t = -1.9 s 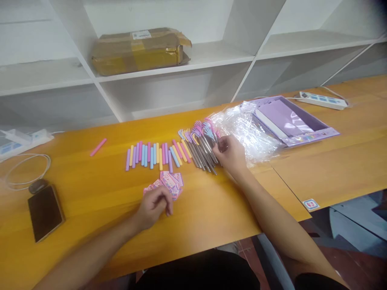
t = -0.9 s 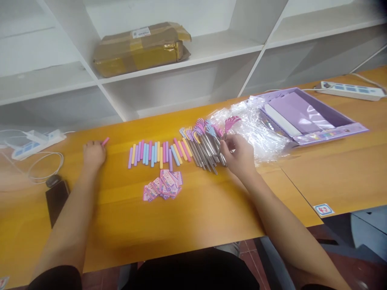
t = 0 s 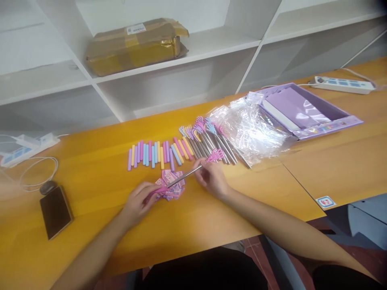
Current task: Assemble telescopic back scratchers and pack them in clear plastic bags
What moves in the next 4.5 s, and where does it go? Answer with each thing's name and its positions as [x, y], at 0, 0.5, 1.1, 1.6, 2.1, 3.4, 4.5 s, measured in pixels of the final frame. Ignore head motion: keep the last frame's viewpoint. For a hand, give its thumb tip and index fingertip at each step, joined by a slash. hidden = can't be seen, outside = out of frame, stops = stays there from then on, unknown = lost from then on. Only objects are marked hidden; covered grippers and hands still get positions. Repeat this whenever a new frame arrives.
pink handle grip: [155, 192] [153, 192] [148, 188] [148, 190] [147, 193] [143, 190] [147, 198]
telescopic metal rod with pink claw: [194, 170] [193, 175] [190, 177] [187, 176] [186, 178] [183, 179] [184, 188]
left hand: [156, 194]/[163, 188] [151, 194]/[157, 188] [147, 191]/[152, 185] [146, 192]/[152, 186] [148, 195]/[153, 191] [146, 191]/[150, 188] [154, 198]/[157, 196]
right hand: [202, 160]/[196, 170] [200, 165]/[195, 173] [198, 171]/[189, 180] [196, 169]/[186, 177] [194, 171]/[186, 181] [194, 164]/[192, 167] [189, 176]/[186, 180]

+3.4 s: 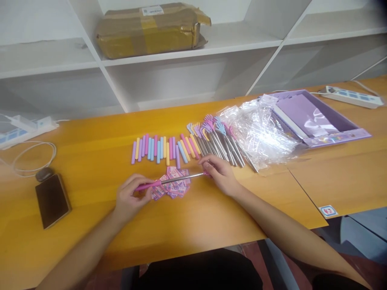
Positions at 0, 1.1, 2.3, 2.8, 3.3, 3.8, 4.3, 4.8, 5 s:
pink handle grip: [149, 185] [155, 194] [160, 200] [159, 195] [125, 171] [151, 165] [117, 168] [70, 172] [78, 159]
telescopic metal rod with pink claw: [190, 176] [191, 186] [187, 193] [185, 191] [180, 163] [198, 160] [182, 159] [164, 163] [163, 157]
left hand: [151, 186]/[155, 183] [158, 193]/[162, 192] [163, 199]/[167, 198] [159, 196]/[164, 196] [132, 180]/[131, 169] [143, 175]/[151, 166] [159, 166]/[159, 161] [153, 156]/[144, 175] [147, 144]/[138, 168]
right hand: [204, 162]/[200, 165] [196, 174]/[192, 178] [192, 183]/[186, 187] [190, 182]/[185, 188] [199, 167]/[192, 164] [215, 166]/[217, 145] [196, 165]/[197, 162] [192, 157]/[184, 164] [192, 152]/[182, 159]

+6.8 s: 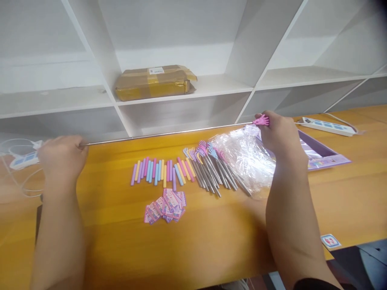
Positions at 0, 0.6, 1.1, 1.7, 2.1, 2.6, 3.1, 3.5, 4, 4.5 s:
pink handle grip: hidden [76, 145] [154, 157] [153, 161] [155, 166] [156, 168] [151, 163] [156, 164] stops
telescopic metal rod with pink claw: [174, 134] [178, 133] [184, 147] [173, 158] [173, 164] [174, 165] [173, 160] [178, 160] stops
left hand: [83, 148]/[78, 152] [77, 146]/[73, 152] [141, 157]/[139, 165] [142, 164]/[142, 170] [144, 165]/[143, 174] [154, 164]/[146, 175] [152, 158]/[141, 173] [155, 160]/[145, 174] [155, 161]/[147, 175] [154, 162]/[147, 172]

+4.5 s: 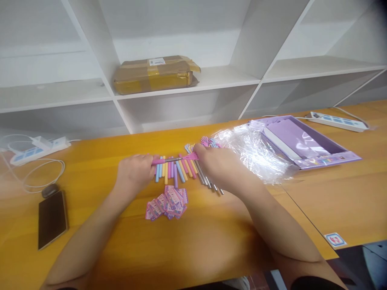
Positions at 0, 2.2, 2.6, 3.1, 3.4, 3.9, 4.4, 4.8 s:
pink handle grip: [157, 161] [94, 147] [90, 144] [86, 145] [79, 145] [77, 145] [80, 146] [82, 146]
telescopic metal rod with pink claw: [178, 159] [191, 137] [194, 129] [196, 129] [192, 129] [195, 128] [202, 128] [202, 128]
left hand: [154, 159]/[147, 169] [98, 141]/[90, 153] [94, 137]/[82, 152] [88, 138]/[76, 155] [80, 140]/[68, 156] [78, 141]/[64, 156] [83, 142]/[66, 158] [84, 141]/[69, 158]
right hand: [206, 160]/[202, 160] [279, 133]/[270, 135] [288, 119]/[275, 119] [292, 119]/[281, 119] [289, 118]/[279, 118] [295, 118]/[283, 115] [302, 116]/[288, 114] [300, 114]/[289, 113]

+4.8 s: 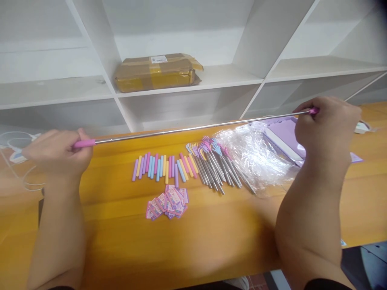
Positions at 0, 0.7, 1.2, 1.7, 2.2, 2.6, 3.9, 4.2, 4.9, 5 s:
pink handle grip: [83, 144] [116, 148] [162, 164] [159, 171] [145, 159] [120, 154] hidden hidden [217, 204] hidden
telescopic metal rod with pink claw: [205, 127] [201, 131] [187, 153] [175, 164] [159, 148] [114, 138] [200, 170] [198, 172] [206, 175] [192, 189]
long clear plastic bag: hidden hidden hidden hidden hidden [264, 155] [205, 177] [177, 173] [120, 165] [118, 164]
left hand: [85, 139]/[70, 156] [115, 142]/[105, 159] [159, 165]/[155, 173] [164, 171]/[157, 179] [149, 158]/[144, 168] [114, 147]/[123, 157] [188, 204]/[197, 206] unknown
right hand: [304, 115]/[293, 113] [269, 117]/[261, 118] [202, 145]/[198, 147] [185, 158]/[183, 158] [217, 146]/[215, 146] [266, 147]/[264, 146] [205, 183]/[203, 183] [206, 177]/[205, 177] [209, 178]/[201, 189] [200, 192]/[194, 205]

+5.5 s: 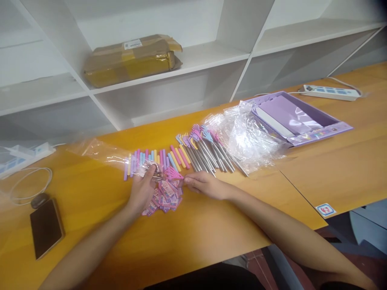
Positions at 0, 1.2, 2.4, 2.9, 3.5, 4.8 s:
pink handle grip: hidden hidden [183, 167] [178, 175] [175, 167] [167, 179]
telescopic metal rod with pink claw: [180, 176] [181, 177] [157, 161] [153, 172] [145, 163] [138, 166]
long clear plastic bag: [118, 157] [127, 161] [113, 152] [125, 164] [128, 162] [144, 169]
left hand: [156, 165]/[156, 167] [164, 172]/[165, 170] [152, 160]/[150, 160] [168, 173]/[166, 172] [159, 165]/[158, 167] [177, 183]/[176, 183]
right hand: [184, 179]/[185, 191] [186, 179]/[197, 188] [187, 168]/[190, 176] [183, 177]/[183, 182] [187, 171]/[189, 177] [183, 186]/[179, 179]

